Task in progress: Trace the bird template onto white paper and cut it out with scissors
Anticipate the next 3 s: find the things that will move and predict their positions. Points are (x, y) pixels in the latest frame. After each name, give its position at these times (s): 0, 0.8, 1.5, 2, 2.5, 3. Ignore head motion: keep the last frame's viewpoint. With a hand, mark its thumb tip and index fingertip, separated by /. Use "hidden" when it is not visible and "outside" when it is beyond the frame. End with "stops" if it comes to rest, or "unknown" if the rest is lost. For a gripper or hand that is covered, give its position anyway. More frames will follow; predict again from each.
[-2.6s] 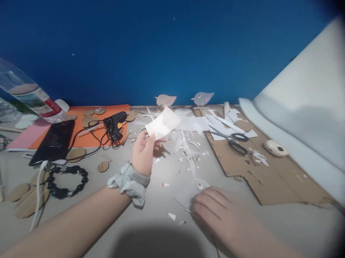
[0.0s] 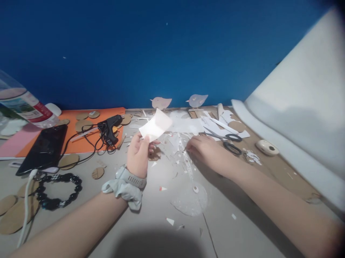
small white paper rectangle: (156, 125) (156, 126) (156, 125) (156, 125) (155, 125) (184, 145)
left hand: (150, 135)/(150, 136) (151, 135)/(150, 135) (150, 135)/(150, 135) (149, 134)/(150, 134) (149, 134)/(149, 135) (164, 150)/(169, 144)
right hand: (192, 148)/(190, 152) (214, 154)/(218, 162) (182, 141)/(173, 141) (173, 135)/(171, 137) (193, 127)/(188, 121) (169, 136)/(171, 134)

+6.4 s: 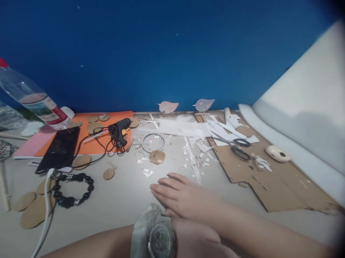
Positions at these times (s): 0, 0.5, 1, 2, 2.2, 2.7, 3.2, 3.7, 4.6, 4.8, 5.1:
thin tape roll: (153, 143) (153, 143) (153, 143) (153, 143) (153, 143) (153, 143) (153, 143) (153, 143) (166, 143) (176, 142) (181, 139)
layered cardboard disc: (157, 157) (157, 157) (157, 157) (157, 157) (157, 157) (157, 157) (157, 157) (155, 156) (167, 157) (177, 155) (179, 151)
right hand: (163, 214)/(153, 194) (191, 152)/(187, 152) (189, 151)/(187, 153) (192, 132)/(185, 133) (202, 149)/(197, 146) (191, 146)/(191, 147) (176, 149)/(171, 151) (163, 157)/(157, 151) (173, 152)/(173, 153) (182, 151)/(183, 153) (187, 147)/(183, 148)

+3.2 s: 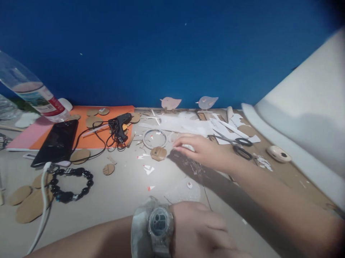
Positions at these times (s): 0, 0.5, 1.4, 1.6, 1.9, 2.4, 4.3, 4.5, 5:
thin tape roll: (155, 139) (155, 139) (168, 140) (179, 139) (183, 136) (166, 137) (161, 166) (151, 166) (162, 181)
layered cardboard disc: (158, 153) (157, 153) (169, 154) (179, 152) (181, 148) (168, 151) (165, 189) (154, 189) (170, 206)
left hand: outside outside outside outside/(247, 257) outside/(247, 255) outside/(251, 255) outside unknown
right hand: (179, 146)/(173, 148) (164, 154)/(159, 147) (175, 149)/(175, 150) (185, 148)/(185, 151) (189, 144)/(185, 146) (178, 145)/(171, 149) (172, 176)/(167, 183) (162, 177)/(159, 181) (174, 193)/(173, 201)

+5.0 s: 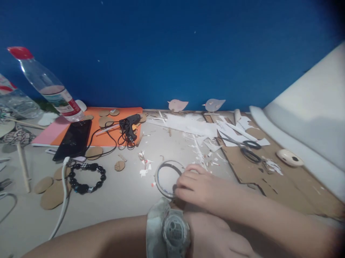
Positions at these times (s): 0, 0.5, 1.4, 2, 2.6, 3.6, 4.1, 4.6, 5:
small white paper rectangle: hidden hidden (229, 161) (219, 166) (216, 163) (227, 178) (217, 190) stops
thin tape roll: (170, 179) (173, 144) (178, 142) stops
layered cardboard disc: (178, 203) (171, 157) (175, 155) stops
white marker with pink end: hidden hidden hidden hidden hidden (290, 133) (252, 179) (246, 189) (244, 188)
left hand: outside outside (210, 171)/(213, 165) (203, 163)/(206, 177) (198, 158)/(198, 171) (206, 173)/(202, 165) (212, 208)/(208, 192) (219, 211)/(218, 202) (226, 221)/(217, 202)
right hand: (182, 189)/(181, 198) (180, 152)/(176, 155) unknown

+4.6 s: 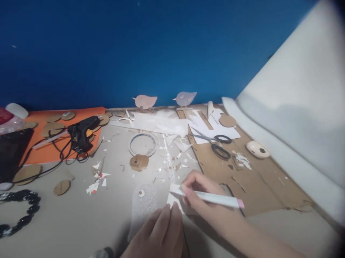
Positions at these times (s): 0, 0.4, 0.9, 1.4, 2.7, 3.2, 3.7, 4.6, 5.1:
white marker with pink end: (208, 197) (206, 196) (205, 188) (205, 189) (206, 192) (207, 193) (208, 194) (214, 203) (203, 193)
left hand: (178, 230)/(180, 215) (184, 242)/(180, 214) (185, 235)/(181, 214) (183, 237)/(183, 214) (186, 238)/(183, 215) (187, 237)/(184, 214) (186, 237)/(183, 214) (188, 240)/(191, 220) (187, 239)/(186, 221)
right hand: (184, 186)/(189, 193) (182, 189)/(186, 195) (183, 181)/(189, 187) (183, 181)/(188, 187) (180, 184)/(186, 190) (180, 185)/(187, 192) (179, 187)/(187, 193) (188, 192)/(188, 195) (182, 186)/(185, 190)

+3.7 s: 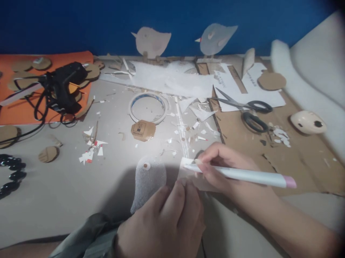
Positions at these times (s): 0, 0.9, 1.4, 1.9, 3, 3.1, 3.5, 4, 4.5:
white marker with pink end: (240, 174) (252, 188) (230, 172) (231, 173) (235, 169) (236, 170) (239, 172) (239, 173) (245, 174)
left hand: (201, 217)/(198, 192) (207, 224)/(211, 202) (203, 220)/(202, 200) (198, 218)/(200, 200) (200, 217)/(202, 201) (202, 219)/(202, 200) (201, 216)/(202, 200) (203, 218)/(204, 202) (205, 218)/(205, 201)
right hand: (195, 163)/(205, 169) (211, 171)/(211, 173) (201, 161)/(204, 166) (201, 167)/(206, 173) (205, 159)/(209, 166) (205, 161)/(210, 168) (204, 161)/(212, 170) (205, 165)/(214, 173) (207, 162)/(217, 170)

